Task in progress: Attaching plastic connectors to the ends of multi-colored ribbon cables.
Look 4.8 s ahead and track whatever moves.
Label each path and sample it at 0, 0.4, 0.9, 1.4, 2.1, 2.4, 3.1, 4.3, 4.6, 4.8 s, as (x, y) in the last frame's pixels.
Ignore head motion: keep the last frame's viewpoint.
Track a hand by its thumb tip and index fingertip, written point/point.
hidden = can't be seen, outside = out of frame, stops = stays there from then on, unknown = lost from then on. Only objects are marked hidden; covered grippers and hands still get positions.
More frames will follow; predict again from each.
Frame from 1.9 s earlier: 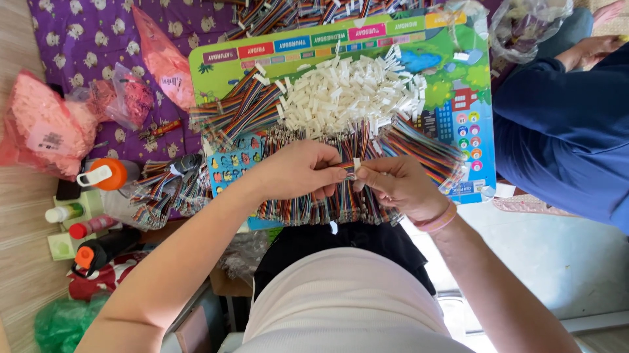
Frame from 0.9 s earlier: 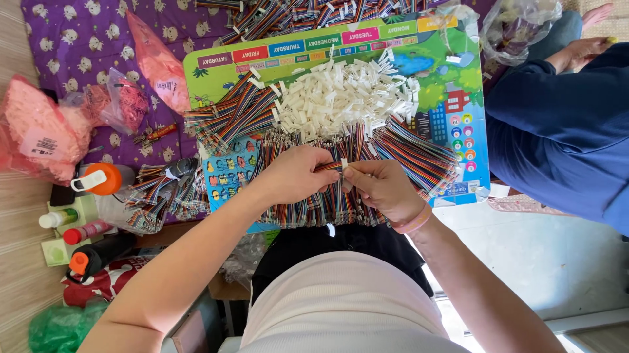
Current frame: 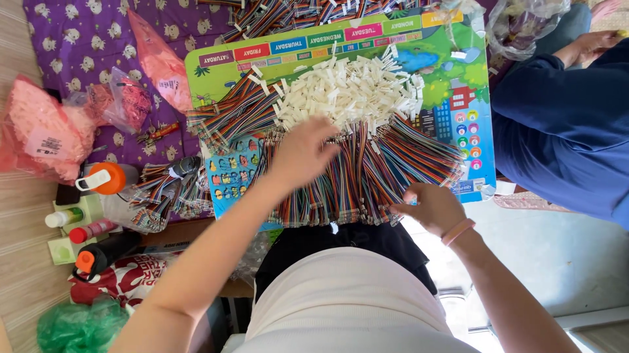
multi-colored ribbon cable: (389, 176) (405, 170) (377, 121) (355, 128) (349, 182) (341, 192) (340, 197) (336, 194) (335, 185) (324, 180)
left hand: (336, 148)/(339, 132) (364, 172)/(370, 172) (379, 162)/(386, 153) (371, 149)/(371, 150) (371, 149)/(376, 152) (369, 161)/(372, 159) (369, 169)/(373, 167) (365, 165)/(366, 165) (357, 154)/(361, 156) (347, 146)/(352, 147)
right hand: (392, 204)/(404, 201) (429, 204)/(432, 213) (376, 179)/(373, 182) (370, 178)/(379, 190) (383, 135)/(369, 138) (361, 134)/(359, 134) (366, 143)/(367, 147) (361, 140)/(356, 143) (370, 135)/(357, 145) (385, 144)/(365, 137)

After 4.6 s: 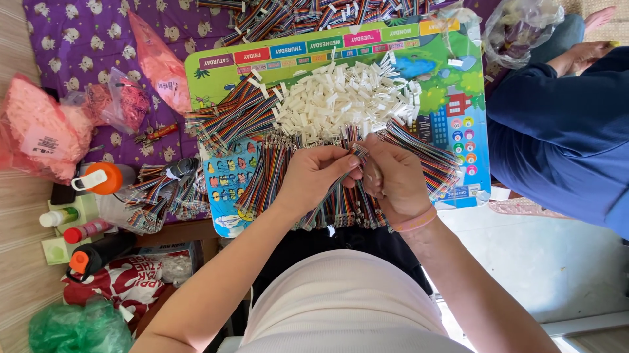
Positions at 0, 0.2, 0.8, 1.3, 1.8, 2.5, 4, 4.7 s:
multi-colored ribbon cable: (334, 190) (323, 185) (321, 203) (310, 200) (308, 197) (306, 202) stops
white plastic connector: hidden hidden (363, 177) (367, 181) (363, 184) (361, 186) (354, 188) (350, 188)
handful of white plastic connectors: hidden (381, 168) (389, 189) (400, 193) (397, 192) (392, 191) (377, 191) (373, 190)
left hand: (356, 160)/(360, 162) (346, 152)/(351, 153) (354, 188)/(361, 191) (353, 195)/(354, 198) (351, 194)/(352, 197) (350, 198)/(352, 201) (339, 199)/(342, 207) (330, 193)/(338, 209)
right hand: (369, 141)/(356, 151) (384, 150)/(364, 143) (366, 179)/(357, 175) (375, 183)/(363, 174) (372, 186)/(360, 176) (366, 189)/(360, 186) (354, 196)/(355, 193) (349, 195)/(349, 192)

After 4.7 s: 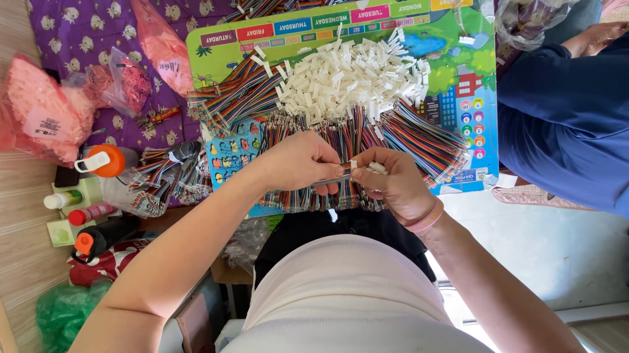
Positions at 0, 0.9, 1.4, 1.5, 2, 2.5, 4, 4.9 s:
multi-colored ribbon cable: hidden (356, 156) (379, 158) (403, 153) (396, 132) (390, 117) (346, 183) (344, 191)
handful of white plastic connectors: (377, 169) hidden hidden hidden (433, 205) (414, 205) hidden hidden
left hand: (334, 169)/(342, 186) (347, 200)/(346, 172) (375, 181)/(373, 192) (383, 172)/(381, 188) (393, 148)/(411, 150) (398, 172)/(407, 166) (382, 156)/(385, 154) (377, 164)/(384, 160)
right hand: (353, 174)/(353, 171) (361, 198)/(367, 203) (409, 169)/(408, 184) (435, 166)/(453, 181) (406, 173)/(411, 199) (390, 172)/(394, 199) (381, 132)/(374, 132) (382, 137)/(381, 154)

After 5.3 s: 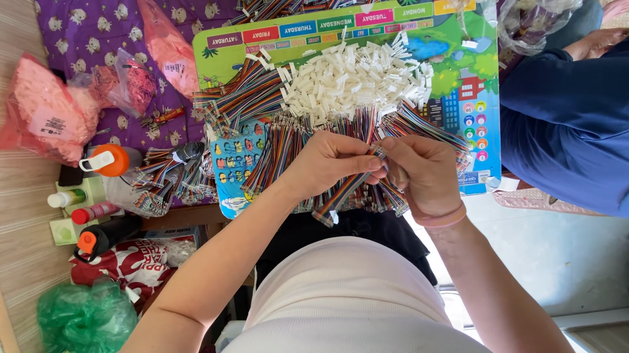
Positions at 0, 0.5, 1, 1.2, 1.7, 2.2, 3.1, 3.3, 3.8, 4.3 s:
multi-colored ribbon cable: (346, 188) (339, 191) (338, 181) (332, 179) (330, 191) (327, 197) (326, 191) (321, 191) stops
white plastic connector: hidden hidden hidden hidden (373, 159) (377, 180) (377, 170) (375, 171) stops
handful of white plastic connectors: hidden (397, 180) (396, 161) (396, 165) (396, 170) hidden hidden (403, 184) stops
left hand: (378, 165)/(384, 160) (378, 165)/(382, 164) (371, 151)/(376, 152) (367, 155)/(372, 154) (366, 176)/(373, 178) (369, 191)/(374, 191) (371, 183)/(374, 184) (367, 187)/(369, 189) stops
right hand: (388, 138)/(381, 149) (385, 139)/(377, 153) (391, 134)/(377, 128) (387, 157)/(377, 139) (384, 157)/(373, 148) (375, 180)/(357, 171) (377, 174)/(366, 159) (384, 175)/(371, 161) (384, 178)/(373, 163) (384, 181)/(374, 166)

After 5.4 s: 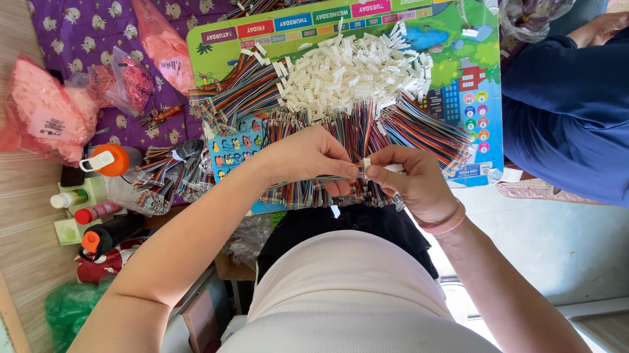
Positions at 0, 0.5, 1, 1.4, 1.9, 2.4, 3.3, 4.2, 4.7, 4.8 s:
multi-colored ribbon cable: (314, 178) (318, 167) (322, 161) (320, 162) (248, 91) hidden hidden hidden hidden hidden
multi-colored ribbon cable: hidden hidden hidden hidden (377, 176) (392, 137) (356, 111) (352, 146) (342, 180) (343, 179)
white plastic connector: (367, 166) (362, 157) (363, 154) (359, 154) (287, 67) hidden hidden hidden hidden hidden
left hand: (354, 176)/(356, 183) (349, 167)/(346, 182) (346, 157)/(343, 171) (346, 154)/(341, 167) (284, 82)/(282, 64) (379, 166)/(390, 153) (376, 137)/(386, 136) (354, 88)/(362, 86) (372, 152)/(375, 152) (371, 150)/(374, 151)
right hand: (366, 171)/(365, 167) (361, 162)/(361, 160) (364, 158)/(363, 154) (362, 159)/(360, 157) (386, 189)/(404, 194) (428, 168)/(432, 184) (369, 168)/(370, 179) (368, 187)/(360, 192) (375, 128)/(367, 125) (374, 127)/(367, 125)

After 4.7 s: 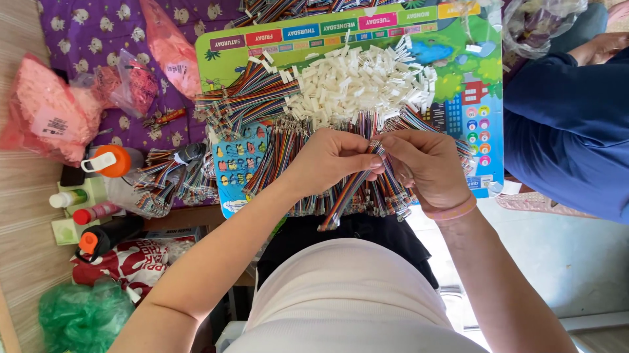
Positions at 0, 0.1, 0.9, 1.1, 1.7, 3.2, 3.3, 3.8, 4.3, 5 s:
multi-colored ribbon cable: (350, 189) (350, 188) (349, 194) (347, 195) (345, 197) (331, 195) (327, 194) (324, 195) (319, 186) (319, 187)
white plastic connector: hidden hidden hidden hidden hidden (372, 160) (371, 166) (373, 173) (373, 176) (374, 179)
handful of white plastic connectors: hidden hidden hidden hidden (397, 180) (391, 184) (394, 190) (393, 198) (396, 193) (399, 196)
left hand: (380, 163)/(384, 163) (379, 161)/(383, 163) (379, 164)/(384, 164) (377, 164)/(381, 163) (374, 165)/(376, 164) (365, 182)/(371, 185) (363, 179)/(368, 181) (367, 187)/(371, 190) (360, 188)/(361, 189) (361, 190)/(362, 189)
right hand: (385, 140)/(376, 137) (383, 139)/(376, 136) (383, 142)/(377, 143) (381, 142)/(376, 142) (389, 137)/(372, 145) (384, 163)/(370, 159) (382, 171)/(370, 171) (373, 179)/(364, 174) (384, 178)/(371, 171) (384, 178)/(371, 173)

